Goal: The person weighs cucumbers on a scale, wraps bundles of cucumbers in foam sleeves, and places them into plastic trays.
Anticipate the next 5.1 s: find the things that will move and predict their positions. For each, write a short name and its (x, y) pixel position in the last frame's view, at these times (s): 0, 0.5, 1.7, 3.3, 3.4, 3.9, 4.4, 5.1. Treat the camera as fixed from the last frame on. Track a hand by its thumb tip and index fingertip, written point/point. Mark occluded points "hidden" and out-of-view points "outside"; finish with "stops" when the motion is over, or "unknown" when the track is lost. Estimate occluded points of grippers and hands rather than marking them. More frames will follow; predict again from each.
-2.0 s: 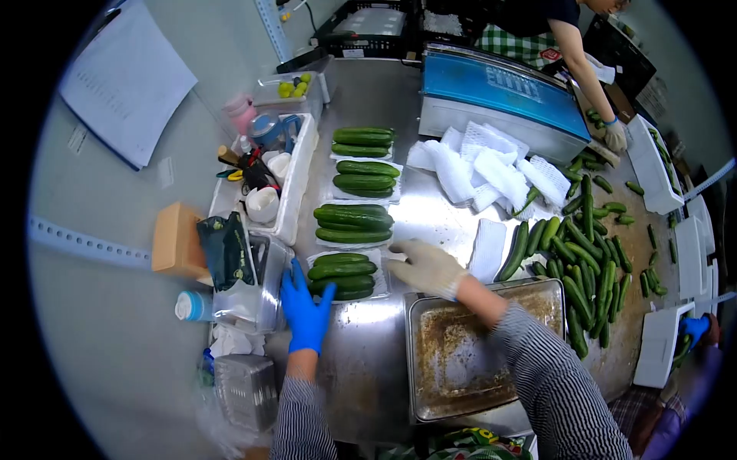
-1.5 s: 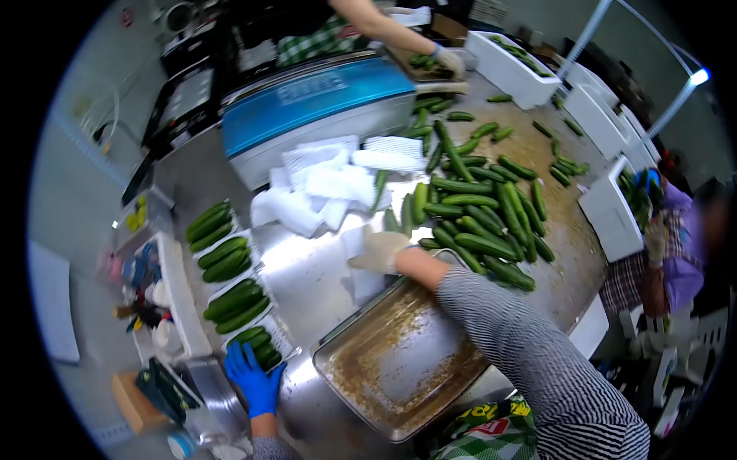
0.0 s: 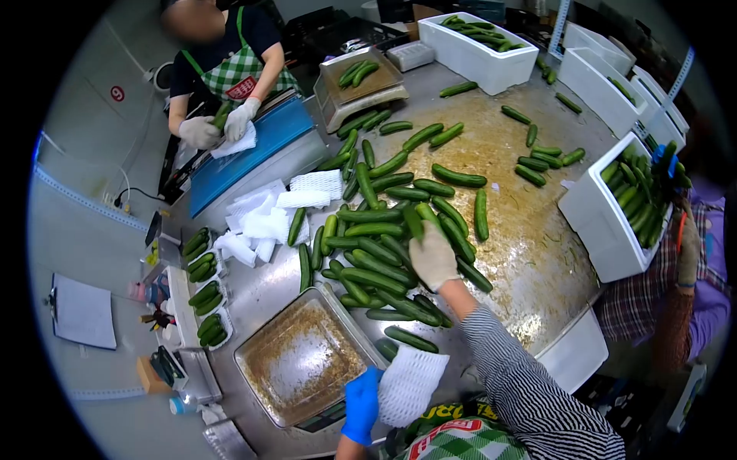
white foam net sleeve: (410, 385) (349, 362) (320, 403) (407, 347) (403, 347) (442, 336) (279, 422) (350, 445)
clear plastic tray: hidden hidden hidden (228, 441) (226, 441) (227, 441) (314, 445) (352, 452)
green cucumber: (412, 221) (305, 360) stops
green cucumber: hidden (371, 280) (307, 344) stops
dark green cucumber: hidden hidden (316, 302) (314, 333) stops
left hand: (371, 369)/(385, 373) (319, 357)/(334, 344) (300, 405)/(302, 399) (234, 446)/(228, 444) (230, 447)/(229, 447) (225, 447)/(223, 448) (289, 440)/(279, 423) outside/(343, 459)
right hand: (414, 241)/(425, 226) (388, 293)/(393, 278) (332, 316)/(332, 302) (412, 355)/(417, 329) (409, 355)/(412, 334) (453, 343)/(453, 324) (300, 439)/(289, 423) (327, 332)/(316, 317)

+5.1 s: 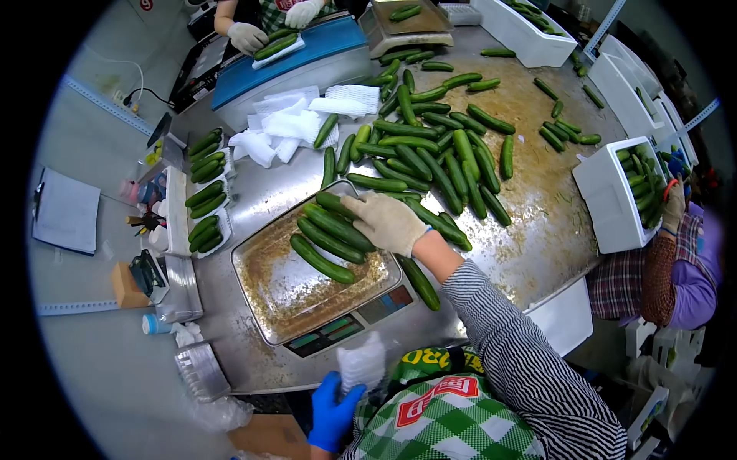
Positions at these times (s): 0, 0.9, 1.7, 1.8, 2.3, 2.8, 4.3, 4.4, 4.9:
white foam net sleeve: (362, 363) (434, 334) (429, 333) (431, 335) (442, 332) (454, 315) (461, 294) (462, 297) (428, 326)
clear plastic tray: (362, 374) (437, 339) (432, 338) (434, 339) (444, 336) (457, 319) (465, 295) (465, 298) (434, 330)
dark green cucumber: (339, 228) (339, 228) (339, 228) (333, 227) (315, 224) (365, 189) hidden hidden hidden
green cucumber: (341, 207) (405, 214) hidden hidden hidden hidden hidden hidden hidden
dark green cucumber: hidden hidden hidden hidden hidden hidden (457, 132) (412, 154) (308, 236)
left hand: (361, 387)/(349, 384) (424, 359)/(417, 344) (420, 361)/(413, 343) (421, 362)/(414, 345) (432, 354)/(423, 340) (438, 338)/(433, 324) (453, 315)/(444, 305) (455, 318)/(448, 307) (433, 356)/(432, 335)
right hand: (360, 221)/(351, 204) (422, 235)/(420, 213) (368, 253)/(348, 223) (364, 248)/(347, 223) (346, 241)/(343, 223) (389, 206)/(393, 188) (466, 118)/(457, 123) (432, 140)/(423, 131) (330, 272)/(321, 260)

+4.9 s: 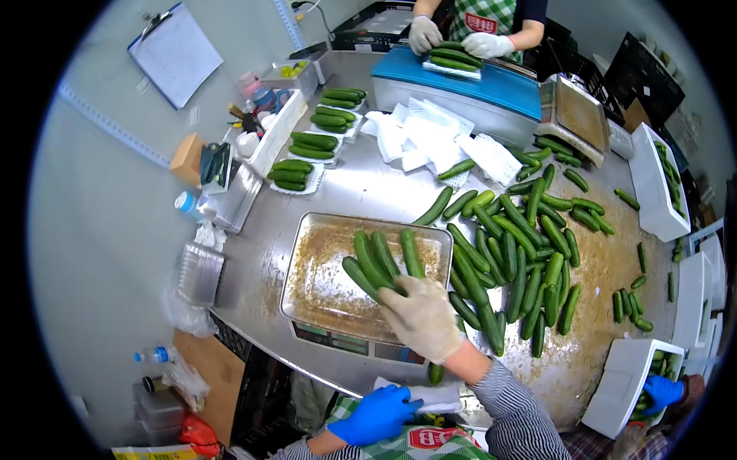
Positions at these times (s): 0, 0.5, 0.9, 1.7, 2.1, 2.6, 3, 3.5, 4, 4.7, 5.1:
white foam net sleeve: (424, 397) (403, 427) (361, 413) (323, 389) (307, 374) (306, 363) (305, 362) (302, 365) (307, 372) (328, 382) (329, 380)
clear plastic tray: (426, 404) (398, 434) (354, 426) (315, 396) (299, 378) (298, 367) (296, 367) (292, 370) (298, 378) (321, 389) (323, 386)
green cucumber: (360, 279) (360, 279) (360, 279) (360, 279) (361, 296) (333, 283) stops
slender green cucumber: (412, 258) (412, 258) (412, 258) (412, 258) (412, 258) (411, 262) (413, 267) (380, 264) (386, 262) (389, 259) (410, 254)
dark green cucumber: (387, 258) (387, 266) (387, 266) (387, 266) (387, 266) (387, 266) (387, 266) (387, 266) (387, 266) (372, 262) (392, 265)
left hand: (408, 421)/(421, 405) (366, 436)/(373, 426) (328, 432)/(337, 426) (289, 398)/(298, 390) (273, 378)/(282, 372) (272, 368)/(278, 360) (270, 370)/(275, 362) (269, 374)/(272, 366) (273, 382)/(277, 374) (297, 394)/(300, 385) (299, 394)/(302, 384)
right hand: (391, 311)/(390, 296) (378, 418)/(380, 402) (332, 401)/(328, 385) (178, 419)/(178, 406) (362, 319)/(372, 304) (411, 282)/(425, 271) (402, 279)/(416, 271) (401, 299)/(413, 288) (396, 287)/(410, 266) (374, 294)/(388, 280) (407, 289)/(413, 274)

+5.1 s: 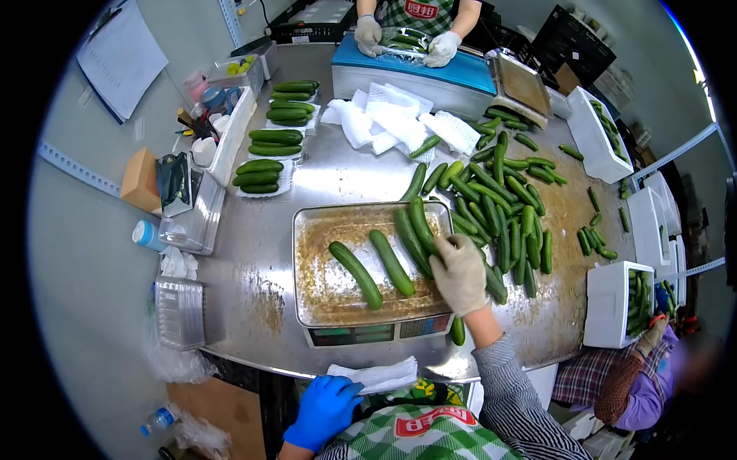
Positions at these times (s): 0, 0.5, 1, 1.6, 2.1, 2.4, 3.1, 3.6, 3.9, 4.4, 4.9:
white foam net sleeve: (374, 376) (368, 376) (342, 373) (359, 283) (368, 269) stops
clear plastic tray: (375, 383) (368, 383) (342, 381) (359, 291) hidden hidden hidden (374, 281) stops
green cucumber: (357, 274) (357, 274) (348, 269) (428, 265) (394, 326) (381, 334) (371, 320) (461, 334) (503, 368) (494, 347) (449, 332)
green cucumber: (391, 263) (391, 263) (359, 258) (452, 273) (409, 291) (399, 301) (389, 297) (487, 328) (516, 374) (517, 346) (464, 329)
dark green cucumber: (411, 242) (394, 252) (376, 237) (464, 300) (386, 280) (372, 291) (377, 282) (446, 302) (479, 393) (520, 384) (520, 384)
left hand: (361, 401)/(361, 389) (354, 401)/(353, 391) (325, 399)/(323, 387) (334, 311)/(348, 300) (378, 273)/(387, 252) (350, 241)/(396, 273) (355, 286)/(359, 257) (471, 343)/(469, 309) (493, 356)/(495, 339) (485, 323)/(483, 314) (435, 317)/(433, 298)
right hand: (433, 260)/(436, 244) (405, 281)/(413, 256) (355, 294)/(388, 247) (451, 327)/(411, 263) (413, 333)/(398, 259) (403, 347)/(387, 275) (402, 329)/(396, 266) (454, 360)/(502, 318) (515, 400)/(502, 392) (494, 373)/(512, 339) (467, 310)/(457, 305)

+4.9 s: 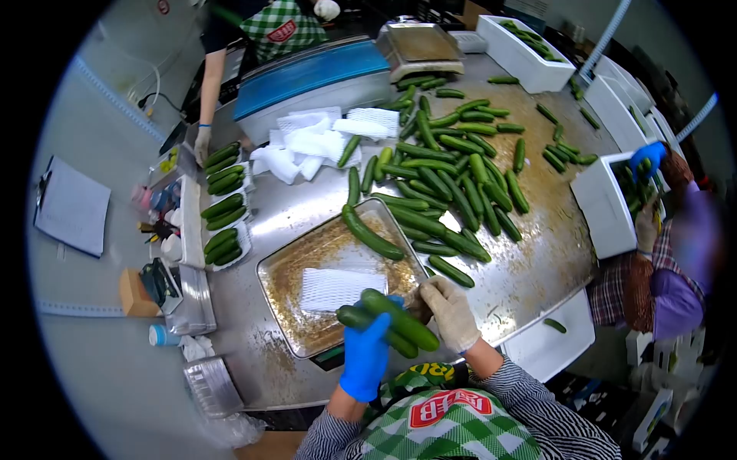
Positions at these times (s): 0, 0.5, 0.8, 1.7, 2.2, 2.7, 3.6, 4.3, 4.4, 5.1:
white foam net sleeve: (342, 289) (342, 289) (322, 292) (331, 289) (338, 289) (330, 296) stops
clear plastic tray: (342, 296) (332, 300) (326, 303) (340, 306) (341, 305) (334, 301) stops
green cucumber: (378, 330) (346, 288) (341, 292) (349, 314) (347, 312) (337, 305) stops
green cucumber: (400, 320) (355, 281) (337, 282) (340, 297) (342, 296) (333, 289) stops
slender green cucumber: (370, 236) (370, 236) (370, 236) (370, 236) (361, 227) (326, 280) (324, 272) stops
light green cucumber: hidden hidden hidden hidden hidden hidden hidden (496, 207) (489, 201) (434, 233)
left hand: (383, 314)/(381, 296) (342, 321)/(334, 293) (338, 320)/(338, 305) (335, 325)/(334, 324) (335, 329)/(334, 329) (335, 331)/(335, 327) (296, 278)/(296, 273) (265, 291)/(263, 284) (263, 293)/(261, 286) (446, 230)/(445, 229)
right hand: (417, 294)/(414, 291) (367, 311)/(351, 278) (352, 306)/(337, 270) (326, 297)/(333, 275) (358, 249)/(361, 225) (331, 277)/(334, 268) (339, 300)/(346, 266) (492, 219)/(499, 203) (493, 222)/(500, 204) (474, 205)/(465, 208)

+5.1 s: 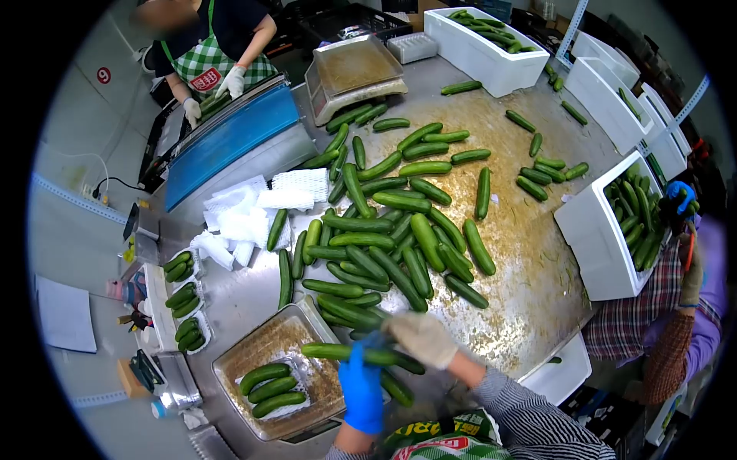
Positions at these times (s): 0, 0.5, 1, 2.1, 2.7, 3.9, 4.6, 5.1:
white foam net sleeve: (274, 391) (274, 391) (274, 391) (274, 391) (288, 397) (219, 379) (215, 361) (200, 327)
clear plastic tray: (276, 397) (276, 397) (276, 397) (276, 397) (288, 403) (219, 381) (214, 364) (199, 331)
tray packed with cucumbers: (191, 335) (191, 335) (191, 335) (191, 335) (191, 335) (191, 335) (187, 327) (177, 298)
tray packed with cucumbers: (183, 300) (183, 300) (183, 300) (183, 300) (183, 300) (183, 300) (182, 295) (174, 267)
tray packed with cucumbers: (180, 267) (180, 267) (180, 267) (180, 267) (180, 267) (180, 267) (180, 267) (170, 240)
green cucumber: (279, 404) (279, 404) (279, 404) (279, 404) (282, 400) (216, 380) (212, 366) (197, 332)
green cucumber: (273, 389) (273, 389) (273, 389) (273, 389) (279, 386) (216, 371) (212, 356) (197, 322)
slender green cucumber: (264, 375) (264, 375) (264, 375) (264, 375) (262, 370) (203, 360) (202, 344) (188, 312)
light green cucumber: (349, 353) (348, 354) (365, 396) (349, 426) (306, 400) (209, 398) (215, 419) (207, 412)
long green cucumber: (356, 191) (355, 167) (291, 295) (251, 410) (246, 403) (193, 371) (192, 353) (178, 321)
left hand: (361, 349)/(367, 341) (366, 352)/(377, 349) (385, 404)/(392, 398) outside/(321, 456) (257, 404)/(236, 384) (201, 379)/(185, 369) (218, 371)/(193, 350) (205, 339)/(180, 316)
right hand: (394, 318)/(389, 315) (354, 199)/(367, 192) (311, 294)/(306, 289) (324, 417)/(321, 398) (284, 399)/(282, 366) (197, 397)/(214, 379) (208, 426)/(210, 405) (200, 418)/(203, 397)

